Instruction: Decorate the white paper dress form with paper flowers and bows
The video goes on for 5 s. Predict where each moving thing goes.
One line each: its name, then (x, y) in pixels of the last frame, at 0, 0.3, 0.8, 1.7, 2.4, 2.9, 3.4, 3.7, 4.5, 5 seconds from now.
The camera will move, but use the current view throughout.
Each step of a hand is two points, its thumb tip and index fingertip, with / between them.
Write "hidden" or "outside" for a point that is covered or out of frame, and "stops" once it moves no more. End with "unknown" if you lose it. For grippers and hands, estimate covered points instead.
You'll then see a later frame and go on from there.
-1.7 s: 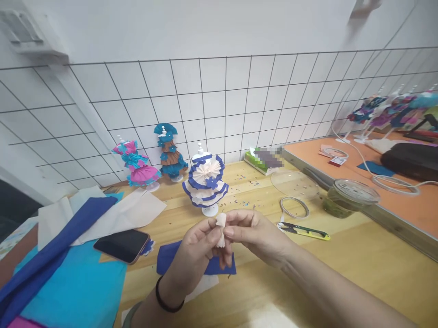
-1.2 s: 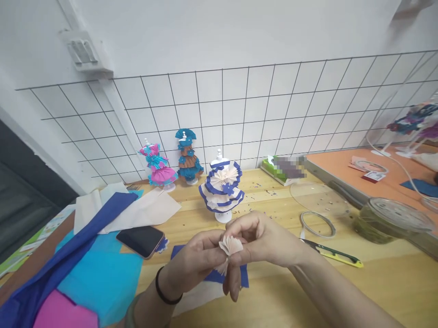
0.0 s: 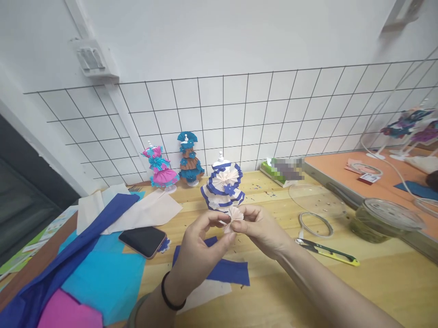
cream pleated paper flower: (233, 219) (233, 219) (224, 216) (223, 215) (226, 219) (224, 217) (230, 226) (227, 219) (227, 221) (225, 223)
left hand: (231, 232)/(228, 219) (224, 229)/(228, 228) (216, 222)/(220, 221) (220, 215)/(220, 214) (226, 221)/(226, 221) (222, 215)/(222, 220) (229, 221)/(229, 222) (224, 217)/(225, 216) (229, 227)/(229, 218) (225, 218)/(222, 220)
right hand: (231, 226)/(233, 223) (230, 231)/(230, 222) (229, 228)/(222, 204) (230, 219)/(227, 215) (234, 211)/(231, 220) (228, 223)/(224, 207) (232, 215)/(228, 202) (233, 214)/(230, 201) (231, 218)/(227, 202) (230, 220)/(227, 203)

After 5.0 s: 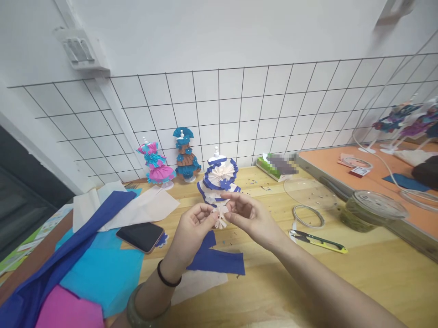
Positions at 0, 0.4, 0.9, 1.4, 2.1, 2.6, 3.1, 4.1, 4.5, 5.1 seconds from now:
left hand: (220, 212)/(218, 214) (218, 212)/(214, 214) (223, 219)/(218, 205) (222, 218)/(217, 203) (226, 222)/(225, 213) (230, 226)/(227, 217) (226, 221)/(222, 214) stops
right hand: (225, 213)/(222, 197) (227, 208)/(224, 195) (225, 211)/(223, 196) (224, 213)/(222, 196) (227, 212)/(225, 194) (234, 203)/(231, 188) (229, 213)/(225, 193) (231, 210)/(226, 191) (228, 213)/(224, 193) (231, 210)/(226, 192)

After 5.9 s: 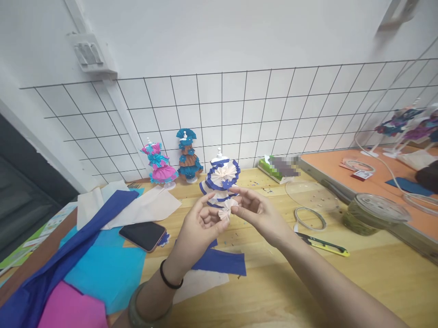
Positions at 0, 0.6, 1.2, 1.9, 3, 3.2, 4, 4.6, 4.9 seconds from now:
cream pleated paper flower: (227, 210) (225, 217) (226, 220) (227, 221) (228, 228) (225, 225) (226, 210) (226, 210) (224, 214)
left hand: (229, 221)/(215, 195) (228, 219)/(215, 194) (227, 219)/(216, 194) (223, 216)/(214, 194) (226, 218)/(223, 201) (222, 215)/(219, 199) (222, 213)/(214, 194) (226, 219)/(220, 197) (223, 215)/(217, 196)
right hand: (231, 207)/(229, 191) (230, 216)/(225, 194) (231, 216)/(225, 195) (232, 216)/(226, 194) (229, 219)/(222, 198) (230, 218)/(223, 198) (227, 216)/(224, 194) (228, 215)/(225, 193) (228, 221)/(221, 196)

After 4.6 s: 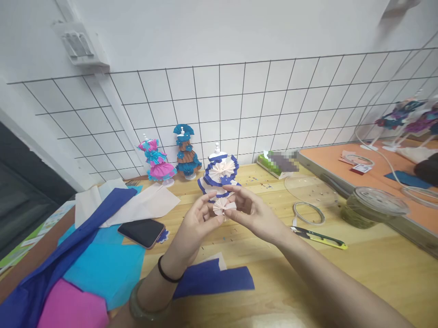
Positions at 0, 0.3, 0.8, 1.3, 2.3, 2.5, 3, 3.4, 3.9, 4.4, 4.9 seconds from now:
cream pleated paper flower: (224, 206) (222, 210) (222, 209) (223, 208) (244, 186) (256, 176) (248, 184) (243, 186) (240, 188) (247, 185) (242, 195)
left hand: (224, 215)/(218, 193) (221, 211)/(215, 192) (220, 209)/(212, 191) (223, 211)/(213, 192) (212, 204)/(201, 187) (200, 194)/(192, 183) (229, 207)/(227, 209) (237, 195)/(236, 194) (232, 194)/(233, 198) (241, 198)/(239, 199) (238, 197)/(235, 194)
right hand: (226, 211)/(223, 189) (226, 216)/(219, 191) (224, 213)/(220, 191) (225, 207)/(223, 190) (248, 185)/(246, 170) (262, 174)/(260, 162) (254, 181)/(250, 169) (249, 184)/(247, 174) (244, 190)/(240, 181) (251, 184)/(248, 179) (247, 196)/(243, 188)

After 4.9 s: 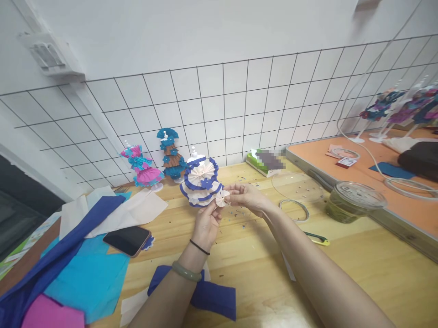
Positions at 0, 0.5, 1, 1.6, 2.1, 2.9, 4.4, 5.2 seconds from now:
cream pleated paper flower: (222, 198) (222, 197) (224, 195) (233, 181) (234, 180) (233, 180) (244, 175) (233, 171)
dress form with cream and blue paper dress: (201, 181) (201, 181) (201, 181) (201, 181) (202, 183) (199, 184) (225, 208) (223, 212)
left hand: (219, 200)/(217, 197) (220, 200)/(217, 197) (220, 200)/(217, 197) (204, 168)/(202, 165) (199, 150)/(196, 149) (200, 151)/(198, 149) (242, 166)/(241, 165) (232, 167)/(232, 164)
right hand: (226, 199)/(223, 191) (226, 199)/(223, 191) (230, 196)/(226, 188) (237, 181)/(236, 176) (238, 181)/(237, 175) (239, 180)/(236, 175) (256, 172)/(252, 154) (245, 172)/(243, 160)

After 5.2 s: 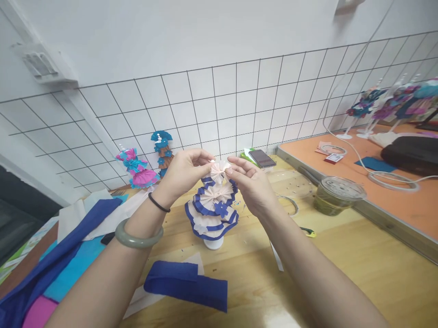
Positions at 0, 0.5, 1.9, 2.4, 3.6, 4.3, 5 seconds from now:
cream pleated paper flower: (219, 169) (227, 167) (205, 190) (203, 189) (199, 193) stops
dress form with cream and blue paper dress: (213, 209) (208, 204) (200, 199) stops
left hand: (217, 166)/(217, 163) (216, 165)/(217, 163) (198, 166)/(203, 163) (200, 166)/(204, 164) (200, 165)/(203, 163) stops
right hand: (228, 170)/(228, 159) (237, 166)/(235, 155) (211, 187)/(211, 173) (209, 185)/(211, 171) (209, 191)/(205, 191) (208, 191)/(204, 189) (211, 190)/(204, 186)

